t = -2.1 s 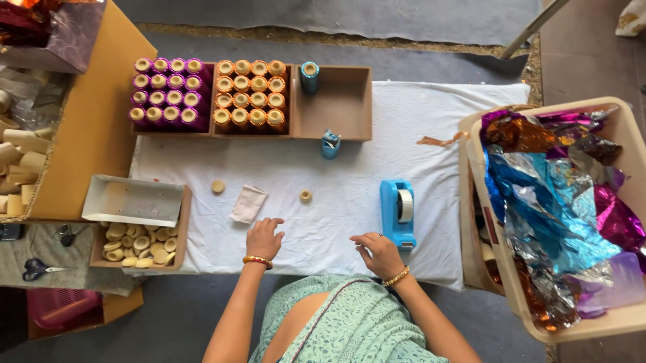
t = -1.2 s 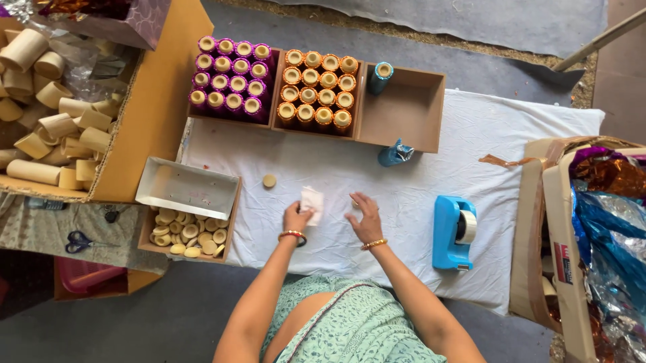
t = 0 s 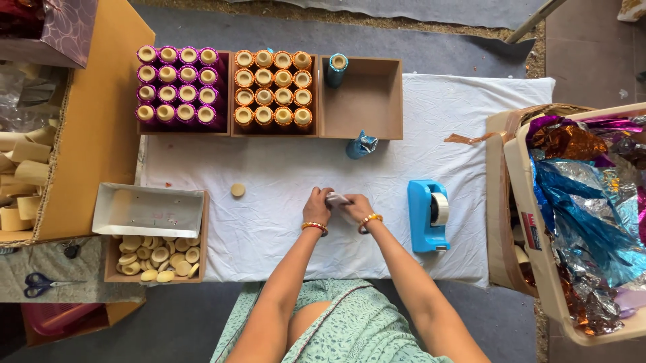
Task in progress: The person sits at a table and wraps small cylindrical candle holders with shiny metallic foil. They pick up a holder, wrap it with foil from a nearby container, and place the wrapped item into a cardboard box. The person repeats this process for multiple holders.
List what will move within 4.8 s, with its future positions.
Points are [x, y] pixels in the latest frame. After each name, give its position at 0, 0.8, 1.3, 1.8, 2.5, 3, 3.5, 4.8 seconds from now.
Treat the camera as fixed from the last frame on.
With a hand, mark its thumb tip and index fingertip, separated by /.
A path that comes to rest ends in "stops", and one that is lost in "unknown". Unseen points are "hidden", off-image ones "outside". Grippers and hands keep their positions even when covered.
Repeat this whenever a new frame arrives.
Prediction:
small pale pink cloth: [338, 199] [357, 202] [333, 212] [332, 195] [330, 200] [322, 198] [341, 204] [327, 212]
left hand: [329, 204]/[331, 191] [327, 206]/[332, 192] [326, 202]/[329, 194] [325, 202]/[323, 192] [320, 202]/[320, 196] stops
right hand: [344, 203]/[342, 198] [351, 209]/[351, 202] [341, 221]/[336, 207] [334, 206]/[327, 192] [334, 210]/[327, 194] [330, 203]/[322, 189] [340, 215]/[333, 198] [336, 222]/[327, 206]

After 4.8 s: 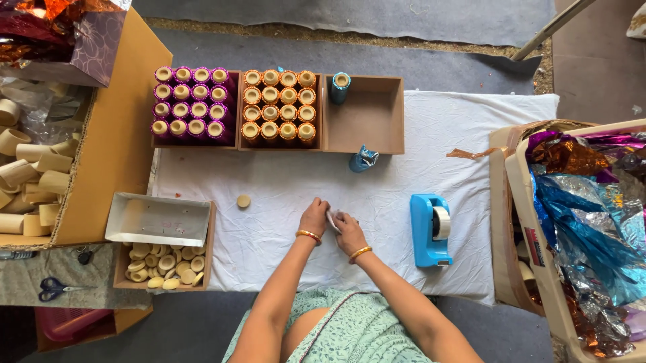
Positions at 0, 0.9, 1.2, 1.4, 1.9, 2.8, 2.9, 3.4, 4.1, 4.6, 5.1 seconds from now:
small pale pink cloth: [332, 221] [350, 211] [329, 207] [335, 223] [326, 204] [324, 207] [331, 215] [327, 215] [322, 218] [339, 214] [335, 240]
right hand: [341, 232]/[332, 216] [349, 224]/[344, 204] [337, 217]/[328, 206] [345, 231]/[335, 217] [331, 215]/[324, 200] [331, 218]/[322, 204] [337, 227]/[329, 210] [340, 221]/[333, 206] [332, 221]/[322, 209] [344, 226]/[335, 211] [346, 243]/[334, 229]

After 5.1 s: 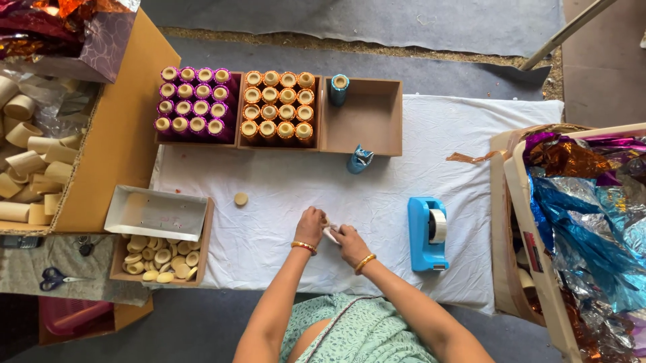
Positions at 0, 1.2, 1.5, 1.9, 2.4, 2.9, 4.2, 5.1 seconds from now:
small pale pink cloth: [331, 235] [327, 220] [333, 208] [329, 223] [319, 214] [329, 200] [331, 198] [350, 215]
right hand: [342, 238]/[331, 225] [333, 230]/[323, 216] [340, 220]/[332, 203] [339, 233]/[327, 221] [326, 225]/[318, 213] [337, 212]/[329, 197] [338, 214]/[329, 200] [354, 223]/[349, 210]

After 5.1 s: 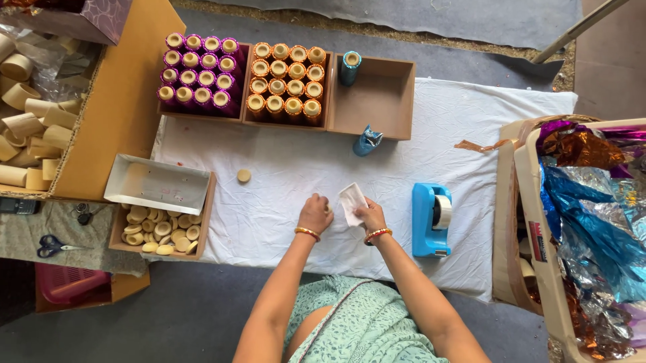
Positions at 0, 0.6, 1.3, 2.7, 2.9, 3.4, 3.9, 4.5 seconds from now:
small pale pink cloth: [352, 203] [341, 202] [347, 202] [351, 197] [356, 202] [345, 206] [344, 212] [349, 216]
small round beige cap: [328, 209] hidden hidden hidden [343, 199] hidden hidden hidden
left hand: [331, 214]/[328, 204] [341, 207]/[339, 197] [342, 198]/[346, 194] [337, 194]/[343, 192] [343, 198]/[343, 194] [331, 189]/[344, 187] [329, 195]/[341, 201] [338, 191]/[357, 186]
right hand: [356, 211]/[352, 198] [352, 215]/[343, 201] [352, 207]/[349, 197] [352, 207]/[351, 198] [354, 211]/[352, 202] [347, 215]/[342, 210] [343, 221]/[339, 214] [348, 221]/[345, 212]

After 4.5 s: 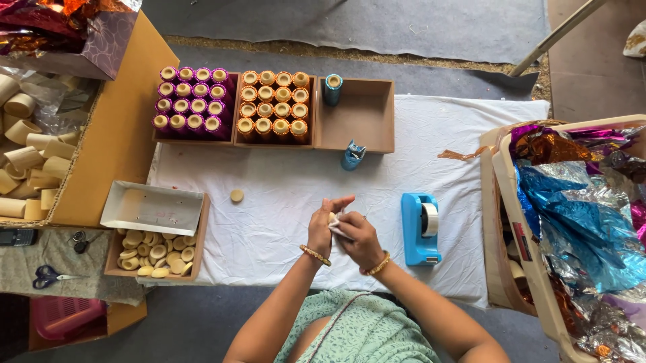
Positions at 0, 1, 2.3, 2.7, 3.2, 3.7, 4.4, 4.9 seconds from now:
small pale pink cloth: [338, 224] [349, 234] [351, 219] [338, 224] [334, 210] [346, 207] [343, 212] [339, 210]
left hand: [326, 201]/[345, 195] [332, 210]/[317, 180] [318, 199]/[328, 187] [325, 207]/[333, 195] [333, 206]/[341, 190] [335, 209]/[340, 201] [336, 212]/[334, 204] [339, 220]/[336, 205]
right hand: [337, 229]/[334, 220] [345, 227]/[338, 222] [350, 219]/[344, 213] [336, 232]/[332, 224] [338, 225]/[333, 209] [348, 219]/[347, 201] [353, 220]/[346, 205] [354, 221]/[342, 206]

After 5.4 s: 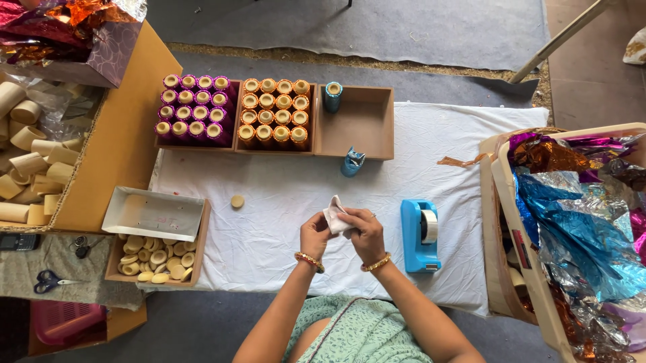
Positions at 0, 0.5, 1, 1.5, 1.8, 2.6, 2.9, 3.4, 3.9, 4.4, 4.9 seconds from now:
small pale pink cloth: [337, 217] [337, 217] [338, 217] [335, 222] [345, 227] [353, 233] [362, 239] stops
small round beige cap: hidden hidden hidden hidden [324, 213] [336, 226] [343, 223] [368, 207] stops
left hand: [335, 223]/[333, 213] [334, 224]/[333, 215] [331, 224]/[332, 218] [336, 231]/[338, 223] [323, 218]/[321, 206] [339, 228]/[335, 219] [345, 225]/[340, 215] [338, 184]/[339, 176] [348, 164]/[349, 154] [350, 160]/[350, 155] [351, 158]/[349, 158]
right hand: [352, 225]/[340, 213] [352, 226]/[341, 213] [352, 227]/[340, 215] [349, 234]/[337, 222] [355, 233]/[347, 222] [343, 236]/[340, 221] [349, 230]/[348, 215] [363, 185]/[367, 172] [360, 164]/[361, 157] stops

